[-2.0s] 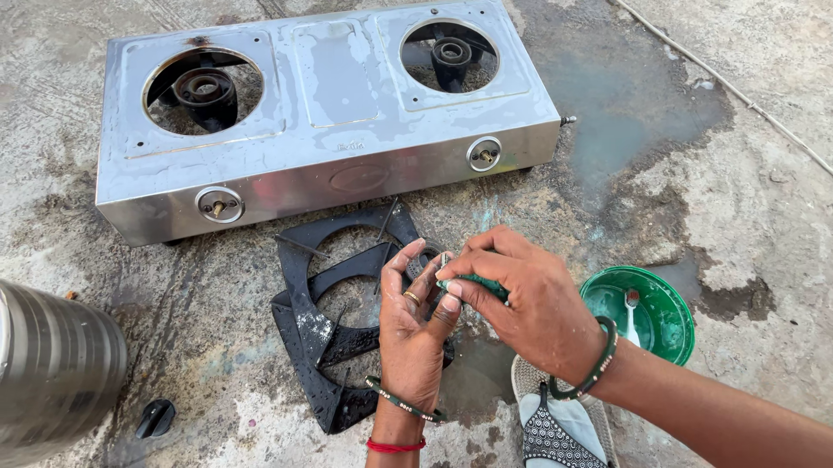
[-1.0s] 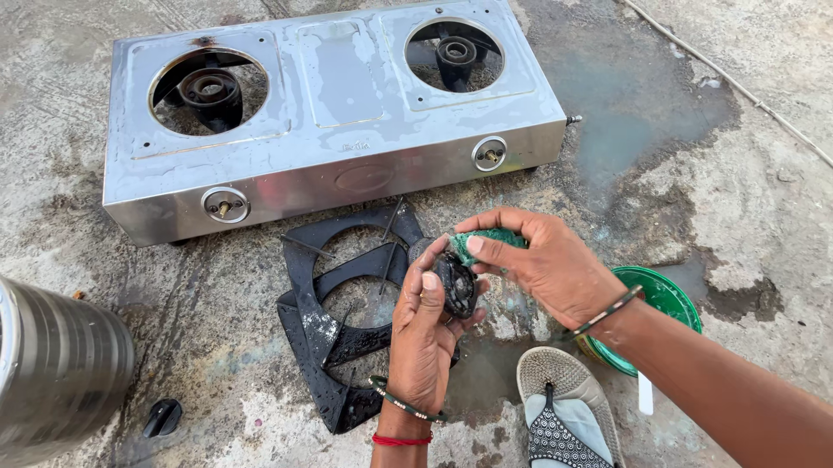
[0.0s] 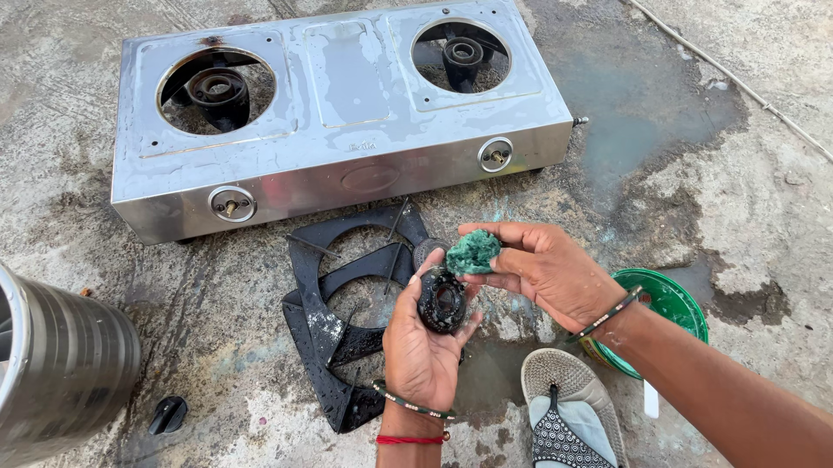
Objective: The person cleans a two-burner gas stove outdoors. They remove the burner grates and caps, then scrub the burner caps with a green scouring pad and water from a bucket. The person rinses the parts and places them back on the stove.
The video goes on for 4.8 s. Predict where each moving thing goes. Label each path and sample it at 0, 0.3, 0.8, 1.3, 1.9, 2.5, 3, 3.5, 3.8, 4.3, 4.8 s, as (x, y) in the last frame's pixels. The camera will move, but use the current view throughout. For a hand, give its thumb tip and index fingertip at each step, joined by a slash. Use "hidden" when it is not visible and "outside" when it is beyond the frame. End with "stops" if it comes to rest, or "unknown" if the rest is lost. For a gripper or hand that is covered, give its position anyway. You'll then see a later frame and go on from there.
small black burner cap: (441, 300) (446, 298) (451, 310) (430, 303) (444, 311) (433, 324) (413, 326) (405, 311) (415, 314) (418, 321) (421, 328)
green scouring pad: (472, 254) (476, 255) (471, 275) (469, 274) (471, 263) (426, 283) (407, 305) (429, 330) (434, 294) (416, 305) (415, 307)
left hand: (412, 282)/(438, 255) (423, 288)/(431, 253) (438, 274)/(448, 263) (458, 284)/(443, 269) (432, 281)/(441, 262) (391, 290)/(421, 265) (370, 293)/(411, 267) (356, 291)/(398, 262) (370, 284)/(408, 266) (354, 287)/(413, 258) (330, 296)/(409, 267)
right hand: (488, 258)/(459, 231) (479, 262)/(462, 239) (470, 276)/(453, 252) (481, 252)/(461, 256) (464, 265)/(459, 251) (430, 311)/(412, 286) (416, 328)/(394, 289) (426, 352)/(409, 315) (426, 295)/(421, 272) (412, 324)/(401, 287) (420, 327)/(399, 297)

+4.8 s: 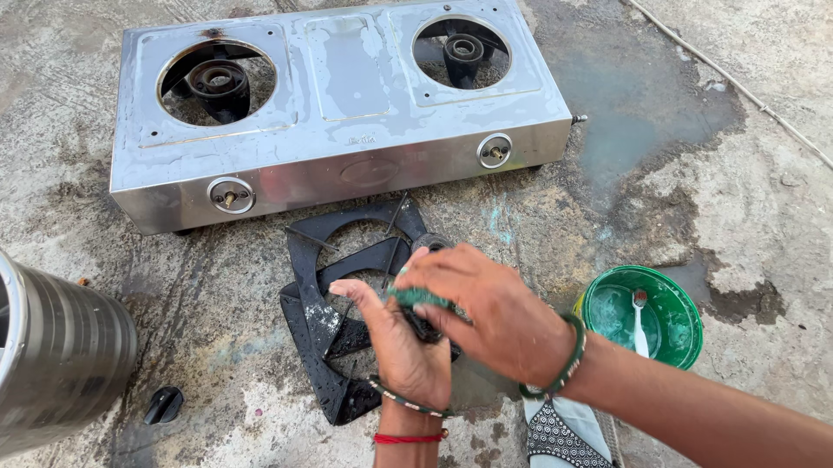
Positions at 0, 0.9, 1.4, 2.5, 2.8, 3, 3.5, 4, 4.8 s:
small black burner cap: (424, 320) (419, 295) (411, 282) (431, 271) (435, 269) (432, 272) (431, 263) (436, 280) (442, 271)
green scouring pad: (420, 298) (466, 254) (438, 290) (477, 255) (471, 257) (444, 274) (462, 285) (432, 275) (443, 242)
left hand: (334, 286)/(413, 260) (355, 275)/(413, 255) (377, 284)/(395, 270) (404, 272)/(415, 261) (412, 270)/(420, 259) (410, 270)/(417, 257) (414, 269)/(422, 254) (444, 277)/(437, 269) (435, 278)/(434, 269)
right hand: (425, 317)/(405, 287) (468, 250)/(453, 237) (436, 301)/(422, 273) (460, 263)/(460, 249) (463, 263)/(460, 247) (457, 308)/(444, 288) (447, 273)/(443, 269) (449, 294)/(427, 271) (463, 268)/(447, 247)

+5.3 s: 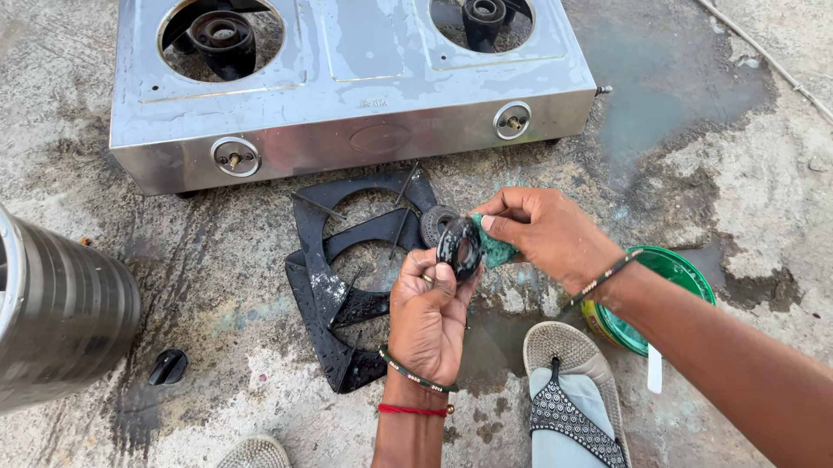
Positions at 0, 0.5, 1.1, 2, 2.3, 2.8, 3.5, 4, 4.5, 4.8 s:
small black burner cap: (459, 250) (445, 255) (444, 271) (418, 285) (409, 289) (435, 291) (435, 282) (455, 264) (509, 244) (509, 234)
green scouring pad: (495, 243) (453, 226) (485, 254) (434, 288) (438, 272) (436, 265) (448, 258) (481, 251) (619, 238) (606, 268)
left hand: (451, 263)/(444, 254) (441, 249)/(434, 229) (423, 246)/(432, 255) (387, 244)/(418, 238) (360, 252)/(410, 248) (375, 251)/(429, 243) (378, 254)/(426, 234) (432, 238)/(448, 238) (510, 243)/(494, 237) (514, 248)/(485, 214)
right hand: (482, 224)/(471, 222) (462, 232)/(458, 218) (468, 256)/(469, 235) (424, 295)/(419, 275) (458, 302)/(429, 282) (444, 286)/(428, 270) (449, 259)/(446, 248) (463, 275)/(460, 246) (625, 251)/(608, 230) (613, 283)/(611, 270)

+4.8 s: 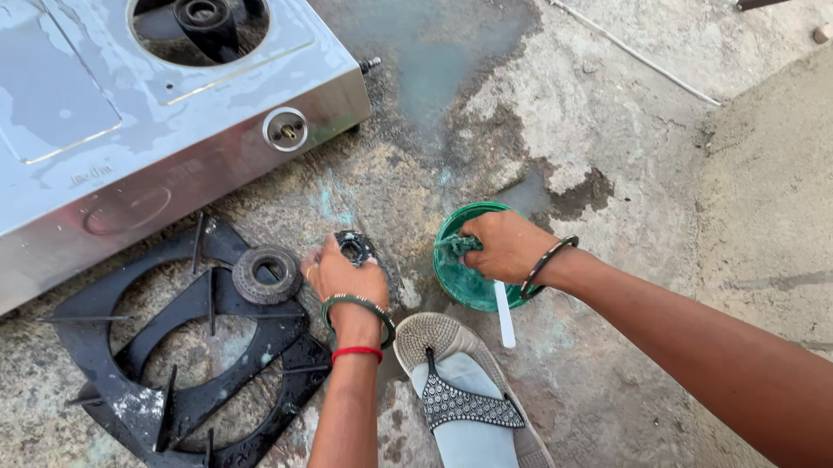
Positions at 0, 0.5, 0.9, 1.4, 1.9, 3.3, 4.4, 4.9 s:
large gray perforated burner cap: (267, 274) (267, 274) (267, 274) (267, 274) hidden (253, 316) (231, 301) (243, 321)
green scouring pad: (459, 248) (458, 251) (458, 255) (462, 248) (404, 219) (211, 311) (231, 320) (211, 332)
left hand: (367, 260)/(323, 236) (452, 282)/(432, 257) (464, 285)/(441, 238) (459, 288)/(435, 241) (313, 264)/(297, 230) (203, 282)/(247, 264) (146, 288)/(202, 250) (145, 293)/(238, 238)
right hand: (470, 262)/(466, 248) (466, 258)/(461, 245) (470, 269)/(468, 259) (475, 256)/(465, 255) (419, 211)/(396, 204) (246, 328)/(209, 291) (286, 332)/(240, 320) (241, 328)/(184, 311)

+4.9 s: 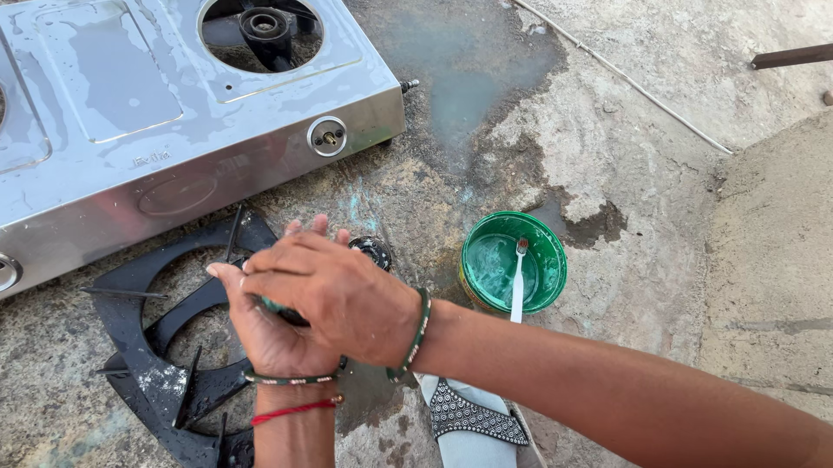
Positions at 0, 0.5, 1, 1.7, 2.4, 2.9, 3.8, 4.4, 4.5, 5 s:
large gray perforated burner cap: (286, 302) (285, 298) (303, 318) (300, 325) (306, 331) (322, 330) (315, 332) (302, 328) stops
green scouring pad: (269, 303) (292, 334) (313, 255) (278, 296) (278, 277) (313, 260) (326, 277) (313, 283) (313, 305) (318, 339)
left hand: (207, 266)/(290, 227) (196, 285)/(290, 238) (208, 299)/(297, 262) (176, 306)/(273, 267) (174, 314)/(288, 287) (200, 321)/(318, 280) (273, 277)/(302, 257) (207, 307)/(288, 266) (203, 308)/(287, 263) (201, 316)/(285, 267)
right hand: (294, 303)/(251, 281) (321, 324)/(290, 310) (323, 250)/(314, 229) (295, 285)/(260, 277) (307, 290)/(272, 286) (304, 267)/(303, 251) (328, 272)/(305, 259) (346, 288)/(286, 271) (356, 308)/(280, 284) (318, 365)/(303, 326)

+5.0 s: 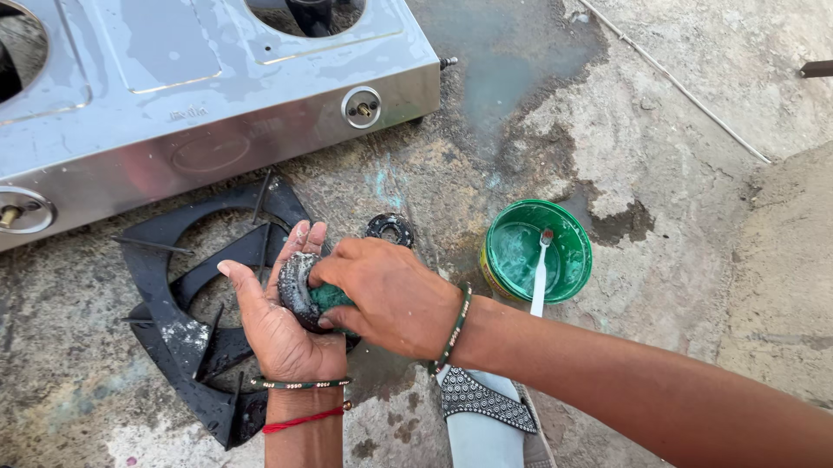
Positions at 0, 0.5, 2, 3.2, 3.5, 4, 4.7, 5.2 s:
large gray perforated burner cap: (310, 292) (311, 281) (270, 251) (294, 237) (249, 222) (335, 226) (261, 193) (212, 153)
green scouring pad: (331, 300) (344, 274) (296, 250) (268, 189) (280, 251) (325, 179) (317, 198) (235, 164)
left hand: (217, 269)/(301, 230) (211, 266)/(293, 225) (154, 237)/(246, 192) (205, 212)/(272, 178) (174, 212)/(231, 180) (311, 225)/(326, 202) (285, 216)/(260, 184) (110, 144)/(192, 130)
right hand: (329, 326)/(316, 287) (356, 288)/(335, 262) (312, 250)/(298, 241) (281, 194)/(258, 170) (295, 245)/(280, 232) (331, 189)/(310, 143) (326, 218)/(317, 191) (279, 194)/(233, 175)

